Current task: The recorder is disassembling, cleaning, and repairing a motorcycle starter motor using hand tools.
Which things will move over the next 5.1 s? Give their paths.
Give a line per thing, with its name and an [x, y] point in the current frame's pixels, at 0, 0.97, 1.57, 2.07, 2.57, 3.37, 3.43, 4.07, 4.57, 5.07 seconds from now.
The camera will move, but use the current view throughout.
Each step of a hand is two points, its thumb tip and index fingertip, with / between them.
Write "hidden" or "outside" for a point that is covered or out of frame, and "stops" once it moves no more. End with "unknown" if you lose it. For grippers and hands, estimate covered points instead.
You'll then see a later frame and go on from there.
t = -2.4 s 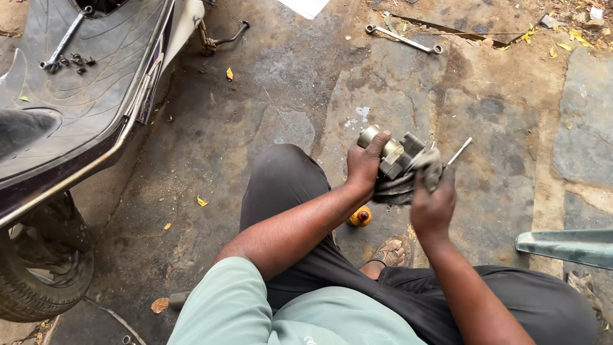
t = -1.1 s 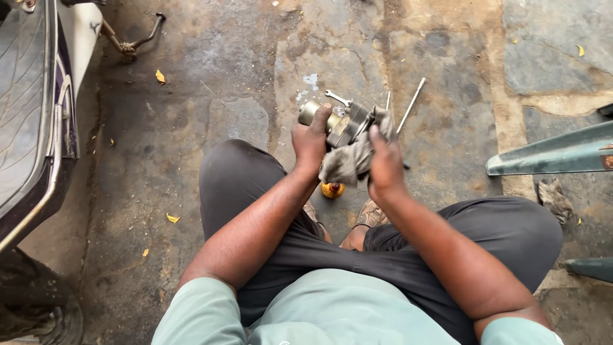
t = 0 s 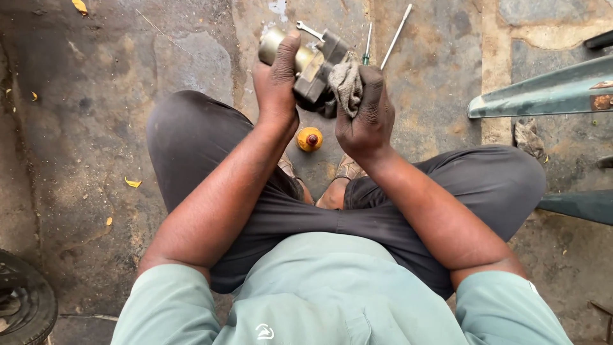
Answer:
starter motor with pinion gear: [305, 63] [312, 65] [304, 57] [315, 63] [319, 66] [313, 64] [315, 63] [313, 62] [312, 59] [332, 58]
dirty grey rag: [345, 84] [335, 130] [389, 109] [355, 100] [396, 73] [355, 109] [360, 106] [391, 85] [397, 90] [391, 80]
left hand: [294, 40]/[294, 48] [305, 46]/[290, 50] [279, 36]/[297, 49] [292, 42]/[308, 57] [294, 43]/[305, 66] [290, 39]/[295, 48] [290, 39]/[298, 46] [291, 40]/[301, 61] [287, 36]/[297, 53] [307, 39]/[323, 50]
right hand: [343, 92]/[357, 70] [368, 74]/[351, 82] [397, 93]/[403, 83] [344, 112]/[355, 58] [419, 66]/[434, 34] [361, 106]/[365, 75] [358, 110]/[364, 76] [411, 72]/[412, 45] [394, 105]/[390, 65] [368, 75]/[387, 51]

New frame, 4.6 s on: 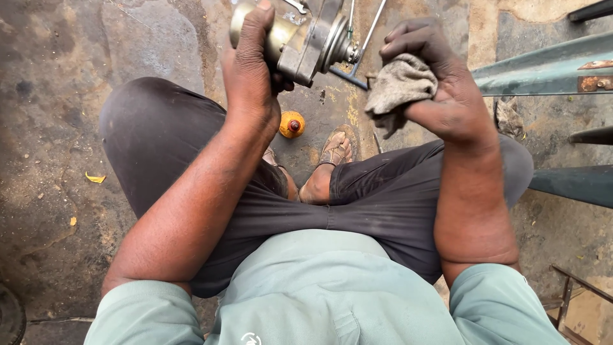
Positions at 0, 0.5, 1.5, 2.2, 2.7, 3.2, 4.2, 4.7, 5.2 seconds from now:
starter motor with pinion gear: [295, 42] [320, 42] [344, 108] [347, 106] [346, 104] [345, 107] [178, 6] [156, 126] [122, 133]
dirty grey rag: [398, 90] [389, 75] [404, 103] [406, 101] [404, 98] [405, 100] [389, 105] [392, 124] [376, 116]
left hand: [265, 15]/[276, 33] [291, 20]/[308, 32] [358, 146]/[364, 112] [361, 143]/[369, 109] [358, 143]/[366, 111] [360, 144]/[367, 111] [222, 50]/[203, 16] [177, 139]/[159, 149] [122, 154]/[105, 152]
right hand: [395, 109]/[390, 58] [363, 67]/[385, 38] [378, 114]/[379, 75] [379, 109]/[380, 71] [375, 105]/[380, 68] [376, 108]/[383, 74] [368, 97]/[380, 74] [371, 112]/[381, 91] [359, 101]/[366, 81]

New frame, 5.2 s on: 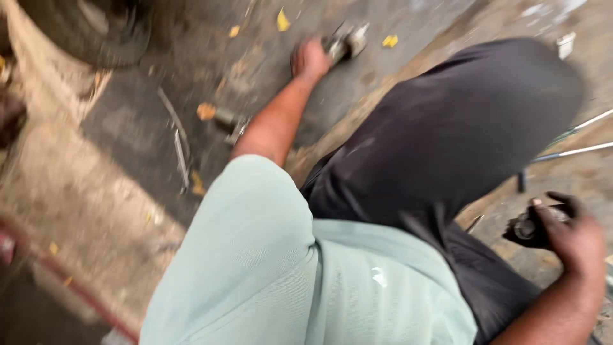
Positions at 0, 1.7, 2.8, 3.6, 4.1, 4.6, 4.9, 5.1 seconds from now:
starter motor with bare shaft: [230, 124] outside outside [598, 168] [553, 145] [560, 115] stops
dirty grey rag: [533, 227] [465, 214] stops
left hand: [326, 55]/[319, 43] outside outside/[586, 80] [536, 190]/outside [589, 93]/[565, 102] [578, 38]/[577, 66] [581, 42]/[575, 66] [579, 46]/[571, 68]

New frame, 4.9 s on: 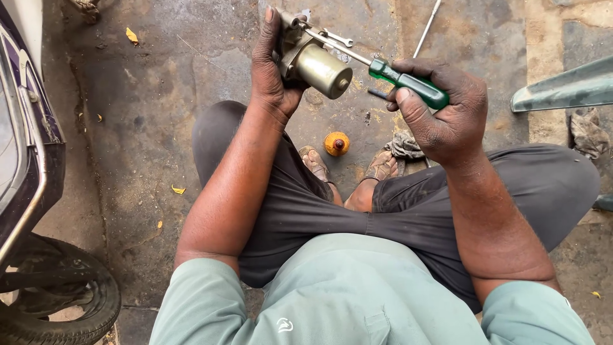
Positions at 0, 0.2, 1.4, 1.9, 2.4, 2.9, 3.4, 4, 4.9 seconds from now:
starter motor with bare shaft: [311, 59] [312, 60] [320, 58] [328, 60] [323, 59] [321, 57] [321, 59] [330, 60] [335, 62]
green-handled screwdriver: hidden hidden hidden [450, 37] [468, 32] hidden [461, 36] [472, 30] [471, 29]
small metal screw: hidden hidden [311, 23] [329, 27] [323, 28] [322, 25] [321, 26] [328, 24] [332, 25]
left hand: [267, 17]/[300, 19] [270, 20]/[301, 22] [285, 24]/[306, 25] [282, 26]/[319, 27] [279, 28]/[312, 30] [275, 27]/[307, 28] [276, 29]/[306, 29] [295, 32]/[316, 34] [313, 37]/[332, 51]
right hand: [402, 89]/[399, 71] [404, 88]/[401, 71] [410, 62]/[424, 54] [459, 28]/[461, 32] [443, 47]/[449, 33] [433, 51]/[447, 34] [442, 40]/[440, 42] [451, 38]/[451, 32] [455, 27]/[451, 41]

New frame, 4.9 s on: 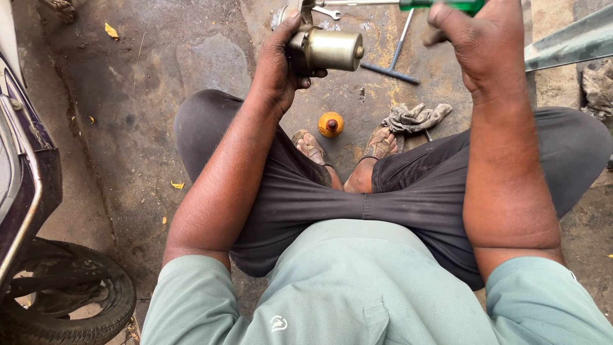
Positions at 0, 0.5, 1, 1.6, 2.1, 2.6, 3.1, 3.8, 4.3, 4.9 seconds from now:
starter motor with bare shaft: [320, 44] [318, 42] [321, 43] [320, 45] [320, 45] [345, 60] [320, 45] [293, 36] [288, 35] [285, 33]
green-handled screwdriver: [406, 3] [402, 10] [405, 10] [405, 14] [400, 38] [390, 34] [404, 36] [361, 45] [342, 77] [344, 78]
left hand: [292, 19]/[316, 32] [292, 17]/[313, 31] [295, 19]/[315, 32] [296, 20]/[315, 34] [297, 21]/[311, 32] [336, 42]/[325, 32] [306, 20]/[308, 20] [250, 4]/[290, 6] [257, 13]/[283, 13] [258, 8]/outside
right hand: outside/[442, 8] outside/[436, 7] outside/[436, 9] outside/[439, 11] [423, 48]/[427, 24] [369, 47]/[376, 31] [398, 52]/[407, 44] [364, 56]/[360, 37] [347, 88]/[340, 67] [353, 77]/[339, 73]

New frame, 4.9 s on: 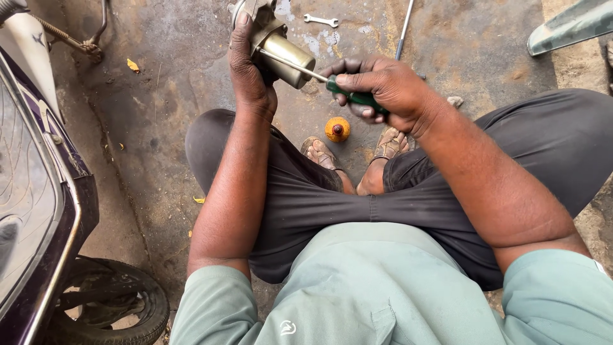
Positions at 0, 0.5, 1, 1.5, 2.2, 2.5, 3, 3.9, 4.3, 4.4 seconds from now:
starter motor with bare shaft: [273, 48] [272, 46] [275, 41] [279, 49] [279, 51] [283, 48] [286, 46] stops
green-handled screwdriver: [331, 83] [319, 81] [315, 92] [328, 79] [327, 63] [332, 53] [338, 39] [344, 36] [344, 41] [343, 43]
left hand: [243, 29]/[254, 16] [248, 27]/[252, 12] [259, 23]/[251, 11] [257, 28]/[258, 30] [249, 31]/[263, 38] [252, 27]/[269, 38] [256, 27]/[273, 36] [261, 29]/[279, 39] stops
right hand: [340, 81]/[327, 79] [318, 95]/[312, 71] [315, 93]/[297, 100] [327, 92]/[328, 62] [344, 62]/[347, 51] [352, 41]/[358, 26] [362, 39]/outside [377, 22]/[380, 10] [366, 32]/outside [367, 28]/[387, 2]

